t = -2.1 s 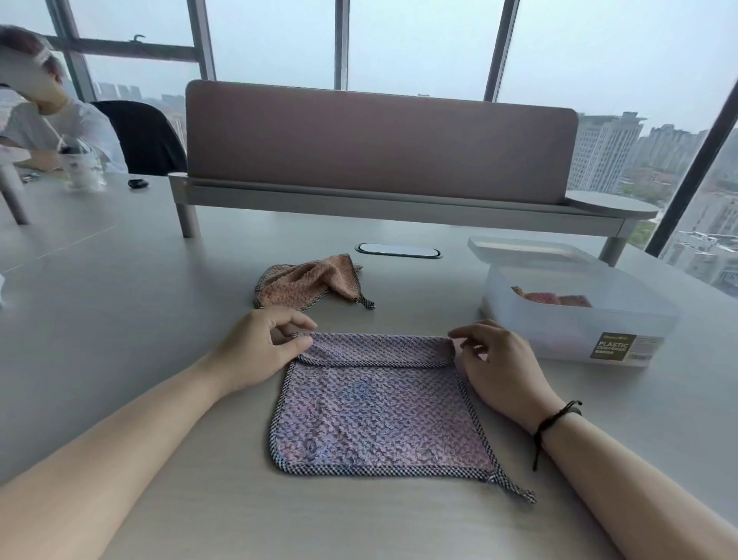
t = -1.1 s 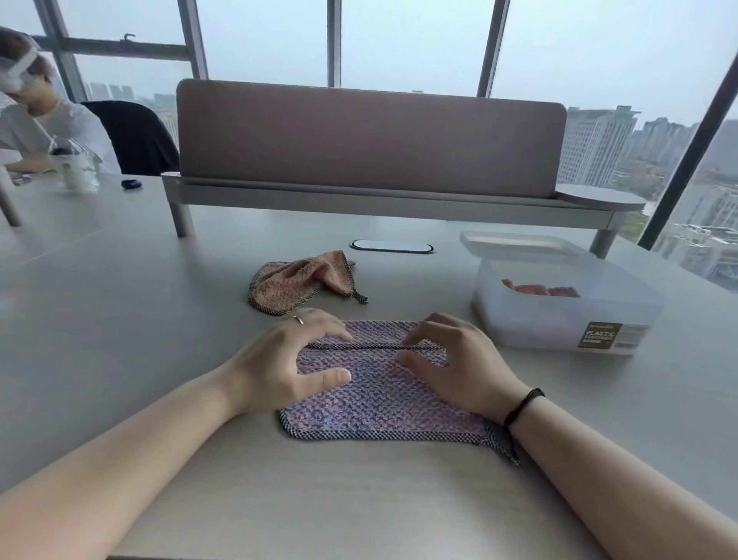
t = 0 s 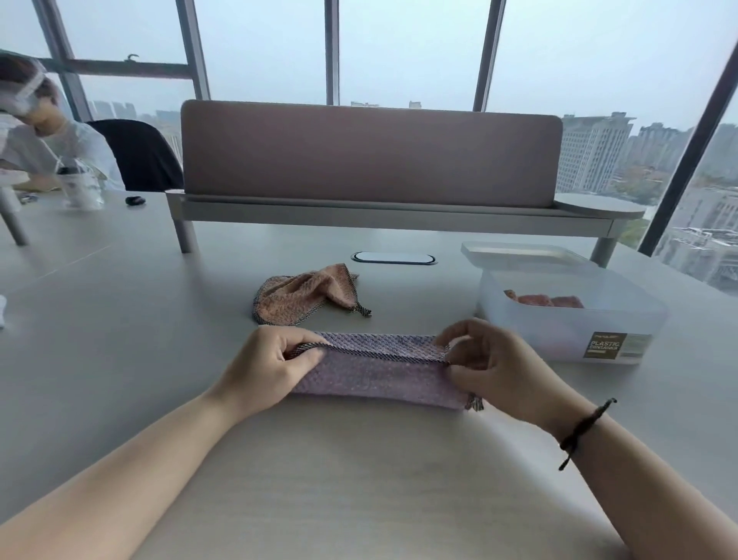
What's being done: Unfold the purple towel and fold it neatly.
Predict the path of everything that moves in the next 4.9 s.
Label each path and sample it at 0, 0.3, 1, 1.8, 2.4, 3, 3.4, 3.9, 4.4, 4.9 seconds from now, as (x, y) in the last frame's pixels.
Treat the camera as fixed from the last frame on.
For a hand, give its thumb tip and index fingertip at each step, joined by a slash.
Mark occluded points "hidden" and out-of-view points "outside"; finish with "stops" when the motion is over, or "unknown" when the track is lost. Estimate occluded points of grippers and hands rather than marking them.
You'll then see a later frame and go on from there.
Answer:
purple towel: (375, 369) (376, 370) (386, 368) (377, 409) (389, 389) (388, 390) (391, 390) (394, 402) (394, 406) (392, 387)
left hand: (324, 351)/(335, 354) (320, 351)/(320, 347) (360, 382)/(360, 351) (367, 411)/(377, 357) (383, 378)/(377, 335) (377, 360)/(388, 355) (390, 405)/(395, 360) (370, 468)/(382, 394) (317, 463)/(358, 452) (368, 411)/(365, 403)
right hand: (454, 376)/(440, 351) (455, 364)/(457, 345) (448, 355)/(444, 339) (386, 390)/(393, 344) (399, 389)/(394, 341) (394, 383)/(389, 359) (393, 414)/(386, 346) (418, 458)/(401, 382) (439, 478)/(418, 444) (427, 391)/(444, 410)

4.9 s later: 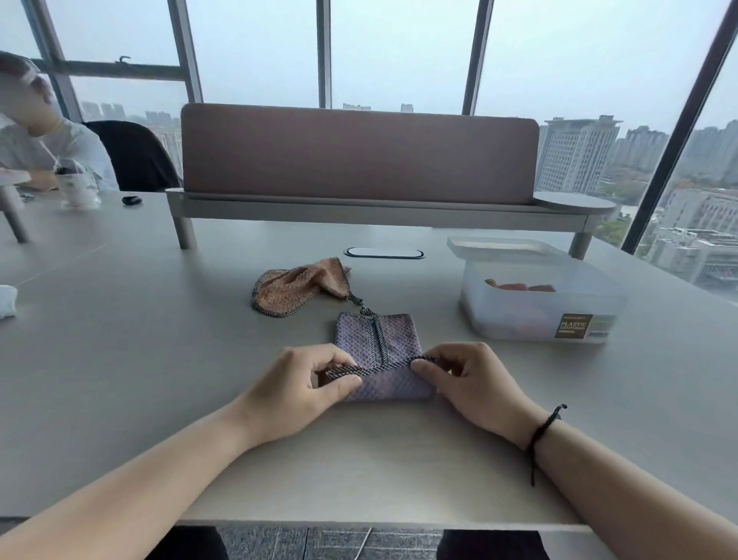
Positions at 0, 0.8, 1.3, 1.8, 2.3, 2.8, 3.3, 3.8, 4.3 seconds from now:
purple towel: (381, 360) (380, 355) (378, 354) (378, 354) (377, 350) (380, 342) (382, 338) (384, 338) (378, 334)
left hand: (359, 380)/(357, 374) (363, 358)/(352, 351) (378, 398)/(396, 367) (370, 396)/(378, 357) (349, 362)/(353, 361) (364, 368)/(359, 328) (355, 335)/(353, 327) (359, 330)/(356, 323) (389, 382)/(393, 330)
right hand: (412, 363)/(427, 381) (407, 360)/(422, 364) (411, 362)/(410, 345) (398, 394)/(390, 378) (397, 395)/(399, 368) (413, 349)/(419, 351) (402, 331)/(415, 328) (409, 326)/(422, 319) (396, 355)/(383, 326)

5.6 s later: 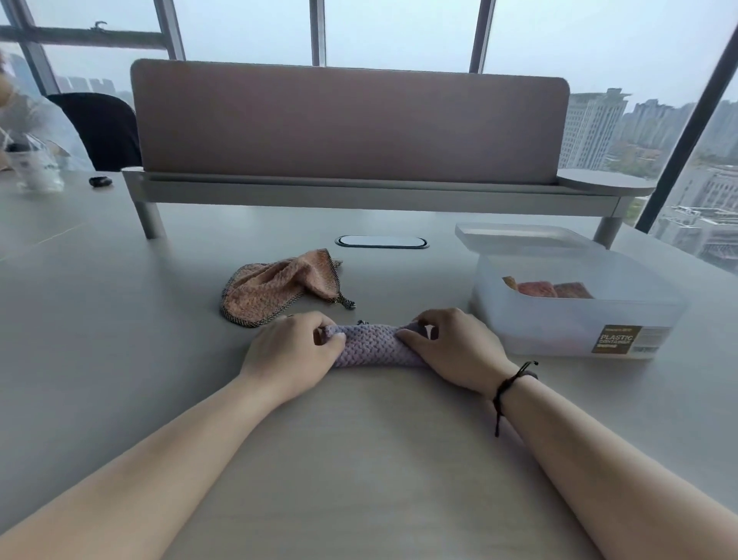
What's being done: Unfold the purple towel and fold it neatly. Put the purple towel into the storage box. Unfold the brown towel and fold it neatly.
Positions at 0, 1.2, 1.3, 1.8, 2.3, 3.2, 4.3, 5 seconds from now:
purple towel: (374, 346) (404, 344) (438, 332) (565, 255) (515, 279) stops
brown towel: (280, 284) (280, 284) (280, 284) (280, 284) (280, 284) (288, 280) (334, 309) (336, 320)
left hand: (339, 330)/(335, 330) (392, 284)/(385, 273) (429, 263)/(423, 252) (529, 212)/(522, 210) (484, 249)/(486, 245) (315, 308)/(292, 286) (338, 332)/(354, 288) (299, 297)/(314, 292)
right hand: (398, 326)/(416, 339) (394, 315)/(397, 341) (423, 290)/(422, 326) (558, 229)/(553, 257) (524, 280)/(527, 298) (395, 267)/(399, 265) (358, 317)/(353, 316) (386, 294)/(394, 309)

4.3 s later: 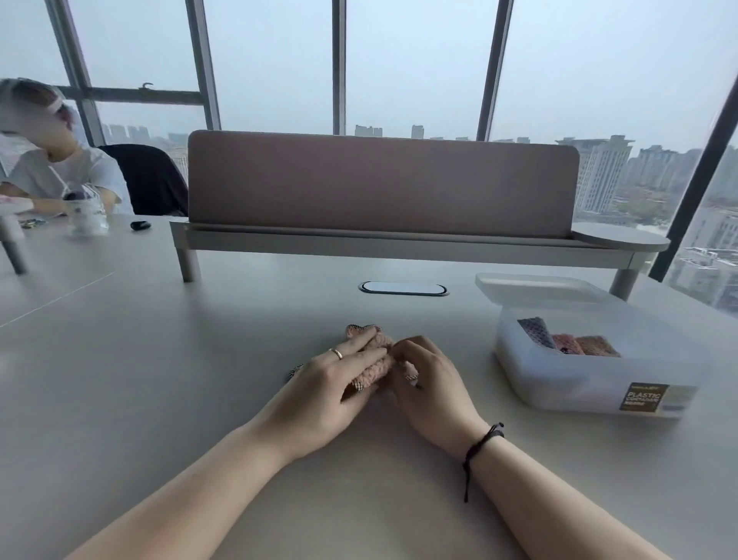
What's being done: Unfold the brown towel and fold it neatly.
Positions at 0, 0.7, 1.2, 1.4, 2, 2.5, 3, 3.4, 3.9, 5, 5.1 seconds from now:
brown towel: (367, 360) (368, 370) (367, 376) (357, 374) (385, 464) (379, 433) (384, 450) (384, 456) stops
left hand: (371, 384)/(387, 342) (337, 349)/(350, 344) (342, 364)/(347, 376) (337, 336)/(318, 366) (324, 342)/(336, 349) (312, 356)/(304, 351) (319, 368)/(312, 381) (313, 406)/(308, 409) (313, 391)/(312, 396) (320, 385)/(319, 377) (359, 399)/(360, 374)
right hand: (390, 369)/(385, 367) (415, 346)/(424, 361) (407, 383)/(397, 368) (425, 361)/(422, 362) (462, 322)/(466, 342) (436, 354)/(439, 356) (456, 376)/(452, 385) (447, 407)/(452, 406) (445, 386)/(452, 389) (452, 370)/(455, 360) (438, 360)/(442, 347)

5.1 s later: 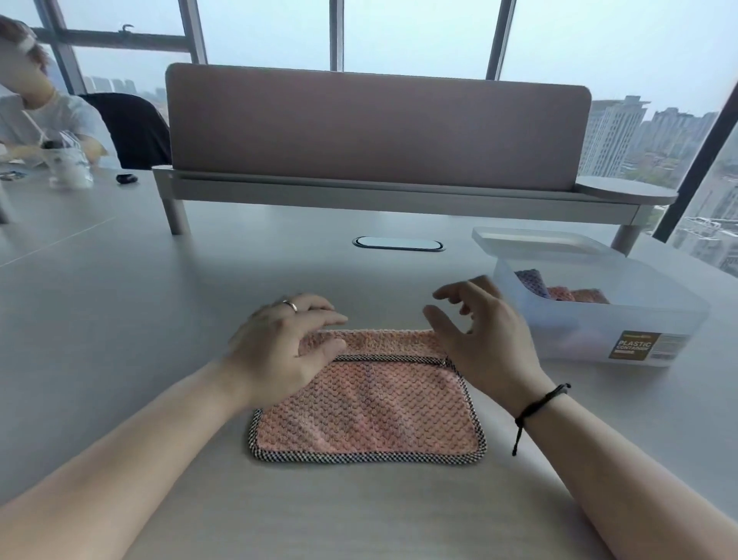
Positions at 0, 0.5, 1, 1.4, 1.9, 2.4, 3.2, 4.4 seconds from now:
brown towel: (368, 396) (366, 395) (367, 373) (370, 370) (375, 354) (376, 349) (380, 349) (371, 363)
left hand: (346, 341)/(348, 319) (358, 380)/(363, 332) (354, 356)/(358, 317) (372, 408)/(346, 401) (335, 361)/(343, 347) (319, 337)/(321, 335) (331, 343)/(338, 332) (383, 388)/(378, 328)
right hand: (429, 304)/(434, 293) (350, 384)/(380, 329) (367, 355)/(387, 313) (371, 430)/(377, 409) (367, 401)/(391, 385) (431, 340)/(432, 322) (446, 332)/(437, 333) (377, 363)/(379, 311)

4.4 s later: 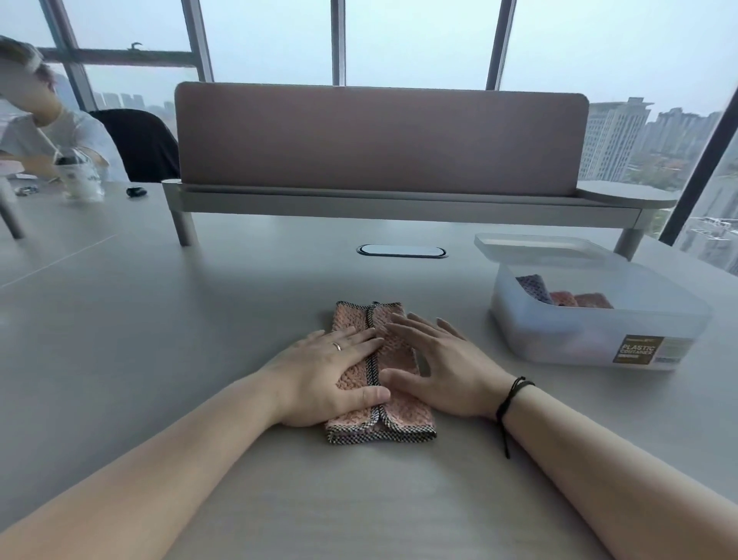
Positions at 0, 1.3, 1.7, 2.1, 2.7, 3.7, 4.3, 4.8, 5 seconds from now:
brown towel: (376, 369) (372, 365) (371, 350) (372, 345) (371, 345) (372, 341) stops
left hand: (388, 394)/(383, 335) (364, 402)/(378, 334) (356, 358)/(360, 361) (363, 355)/(359, 356) (371, 352)/(363, 353) (390, 406)/(405, 374) (385, 405)/(398, 354) (349, 361)/(362, 343) (352, 344)/(359, 334)
right hand: (381, 369)/(383, 318) (411, 424)/(379, 396) (398, 372)/(411, 376) (398, 342)/(408, 350) (389, 347)/(398, 348) (405, 357)/(402, 357) (394, 375)/(393, 369) (389, 389)/(395, 363) (410, 361)/(415, 359)

